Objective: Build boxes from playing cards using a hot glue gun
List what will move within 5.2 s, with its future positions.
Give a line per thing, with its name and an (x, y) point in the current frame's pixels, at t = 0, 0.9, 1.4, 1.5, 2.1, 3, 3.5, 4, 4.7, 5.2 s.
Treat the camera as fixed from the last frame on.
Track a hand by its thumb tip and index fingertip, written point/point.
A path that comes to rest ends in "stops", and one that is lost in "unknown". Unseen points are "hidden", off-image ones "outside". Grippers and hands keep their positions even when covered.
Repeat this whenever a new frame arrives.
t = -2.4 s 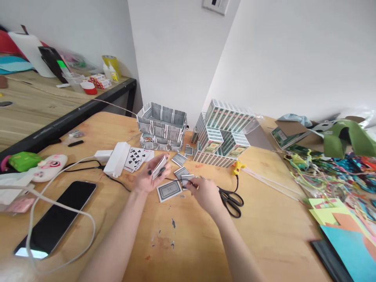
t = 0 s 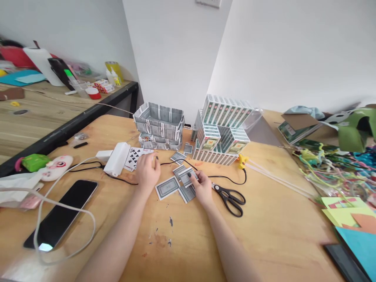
folded grey-backed playing card: (189, 178) (193, 173) (196, 171) (196, 171) (195, 174) (189, 180) (192, 173) (204, 172) (198, 170) (200, 169)
folded grey-backed playing card: (179, 172) (179, 172) hidden hidden hidden hidden hidden (182, 173) (173, 162) (173, 165)
flat grey-backed playing card: hidden (146, 153) (179, 170) (178, 170) (180, 175) (181, 180) (186, 170) (198, 166) (192, 166) (194, 165)
left hand: (158, 162)/(158, 155) (141, 157)/(140, 155) (172, 166)/(172, 166) (171, 165)/(170, 165) (175, 169)/(175, 169) (180, 171)/(179, 174) (169, 167)/(170, 168) (184, 180)/(182, 167) (176, 168)/(169, 162) (172, 165)/(169, 160)
right hand: (190, 175)/(192, 178) (197, 171)/(195, 171) (199, 171)/(199, 168) (199, 170)/(198, 167) (195, 173)/(198, 165) (184, 190)/(186, 172) (191, 179)/(194, 164) (202, 171)/(207, 168) (196, 175)/(202, 165) (197, 173)/(203, 166)

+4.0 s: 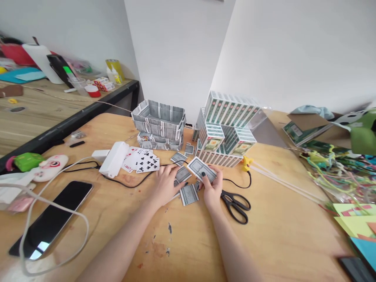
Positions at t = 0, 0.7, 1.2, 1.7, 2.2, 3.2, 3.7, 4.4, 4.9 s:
folded grey-backed playing card: (207, 175) (200, 172) (202, 171) (198, 175) (196, 178) (198, 179) (197, 178) (193, 179) (192, 180)
folded grey-backed playing card: (183, 175) (173, 163) (173, 167) (172, 169) (174, 172) (179, 177) stops
flat grey-backed playing card: (200, 168) (194, 167) (195, 167) (191, 171) (189, 175) (191, 178) (190, 178) (187, 178) (186, 179)
left hand: (185, 183)/(182, 168) (177, 170)/(169, 163) (172, 166)/(169, 161) (172, 167)/(167, 162) (172, 168)/(168, 164) (179, 176)/(179, 168) (181, 175)/(181, 169) (180, 174)/(183, 171) (181, 176)/(184, 168)
right hand: (204, 173)/(209, 170) (198, 178)/(204, 167) (199, 176)/(205, 168) (195, 178)/(199, 170) (194, 180)/(196, 172) (195, 182)/(196, 173) (195, 181)/(195, 173) (191, 183)/(191, 174) (189, 184)/(190, 174)

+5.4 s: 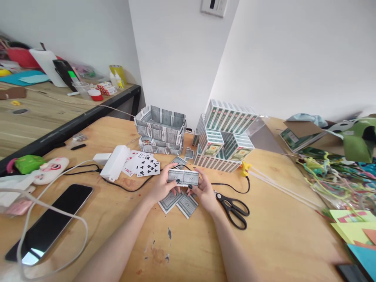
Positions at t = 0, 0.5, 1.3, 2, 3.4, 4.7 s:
folded grey-backed playing card: (176, 176) (176, 178) (174, 184) (172, 180) (175, 179) (182, 193)
flat grey-backed playing card: (183, 178) (183, 179) (182, 181) (179, 179) (183, 178) (188, 186)
flat grey-backed playing card: hidden hidden hidden (147, 165) (150, 163) (165, 168)
left hand: (179, 182)/(178, 165) (178, 182)/(180, 167) (181, 179)/(183, 173) (177, 173)/(179, 170) (159, 168)/(156, 160) (169, 174)/(172, 163)
right hand: (190, 186)/(195, 170) (188, 187)/(192, 172) (191, 183)/(193, 168) (194, 180)/(192, 187) (197, 178)/(194, 173) (202, 174)/(200, 178)

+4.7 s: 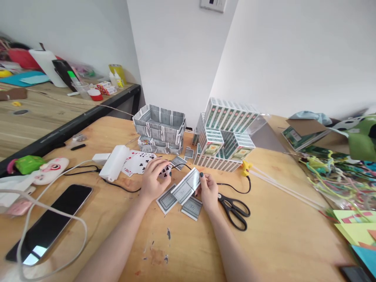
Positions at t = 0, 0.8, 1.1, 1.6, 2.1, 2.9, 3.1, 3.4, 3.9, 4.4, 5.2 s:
folded grey-backed playing card: (193, 179) (203, 170) (204, 172) (201, 174) (200, 175) (201, 175) (201, 175) (206, 170) (200, 170) (199, 174) (207, 174)
folded grey-backed playing card: (182, 193) (201, 187) (199, 187) (197, 190) (196, 192) (197, 191) (197, 191) (201, 189) (195, 187) (196, 190) (195, 185)
flat grey-backed playing card: (164, 168) (175, 197) (179, 203) (190, 216) (188, 217) (189, 216) (190, 215) (190, 216) (187, 212) (187, 217) (181, 205)
left hand: (168, 174)/(171, 163) (171, 173)/(188, 191) (188, 201)/(196, 204) (203, 210)/(203, 218) (201, 211)/(201, 218) (202, 212)/(204, 217) (202, 213)/(204, 217) (203, 213)/(206, 217) (200, 209)/(202, 214) (200, 214)/(205, 219) (193, 188)/(190, 202)
right hand: (202, 174)/(200, 178) (206, 173)/(202, 175) (202, 176)/(199, 175) (201, 174)/(192, 173) (201, 172)/(191, 176) (203, 172)/(191, 175) (205, 171)/(193, 175) (212, 171)/(195, 175) (197, 178)/(193, 175) (204, 172)/(191, 172) (203, 176)/(198, 167)

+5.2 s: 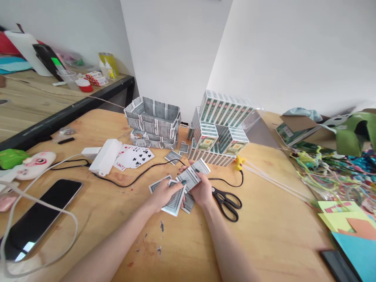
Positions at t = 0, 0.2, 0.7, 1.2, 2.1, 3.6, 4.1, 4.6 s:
folded grey-backed playing card: (200, 168) (203, 176) (201, 178) (202, 174) (199, 168) stops
folded grey-backed playing card: (188, 179) (190, 186) (190, 187) (193, 187) (190, 179) stops
flat grey-backed playing card: (174, 199) (175, 203) (175, 204) (178, 203) (175, 193) (179, 191) (179, 192) (182, 189)
left hand: (186, 183)/(183, 196) (189, 189)/(186, 201) (190, 188)/(187, 202) (193, 193)/(190, 203) (184, 188)/(183, 186) (186, 187)/(183, 190) (186, 186)/(187, 187) (185, 189)/(186, 191)
right hand: (197, 171)/(192, 162) (213, 167)/(209, 163) (207, 168)/(207, 170) (208, 166)/(205, 164) (203, 161)/(203, 156) (204, 164)/(204, 160) (198, 165)/(199, 161) (204, 163)/(204, 160)

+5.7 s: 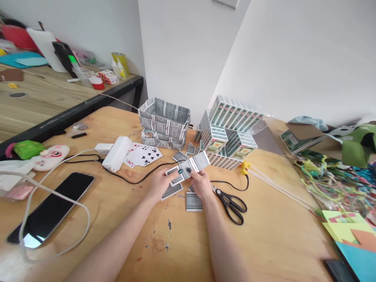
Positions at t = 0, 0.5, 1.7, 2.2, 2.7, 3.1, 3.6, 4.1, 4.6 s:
folded grey-backed playing card: (200, 161) (195, 184) (198, 173) (198, 171) (202, 167) (202, 167) (207, 170) (201, 167) (179, 149)
folded grey-backed playing card: (187, 168) (185, 173) (185, 171) (184, 170) (186, 165) (186, 165) (191, 162) (184, 165) (164, 153)
flat grey-backed playing card: (176, 175) (180, 168) (179, 170) (178, 169) (180, 165) (181, 165) (185, 161) (178, 165) (158, 154)
left hand: (180, 172)/(180, 172) (175, 170)/(175, 161) (174, 167)/(176, 173) (175, 167)/(177, 171) (154, 162)/(157, 154) (153, 160)/(157, 155) (174, 171)/(181, 165) (173, 167)/(175, 165) (159, 156)/(157, 157)
right hand: (190, 170)/(191, 167) (183, 172)/(183, 170) (179, 172)/(181, 186) (179, 175)/(179, 184) (185, 170)/(184, 180) (185, 169)/(184, 179) (191, 169)/(180, 170) (184, 171)/(183, 182) (181, 175)/(183, 167)

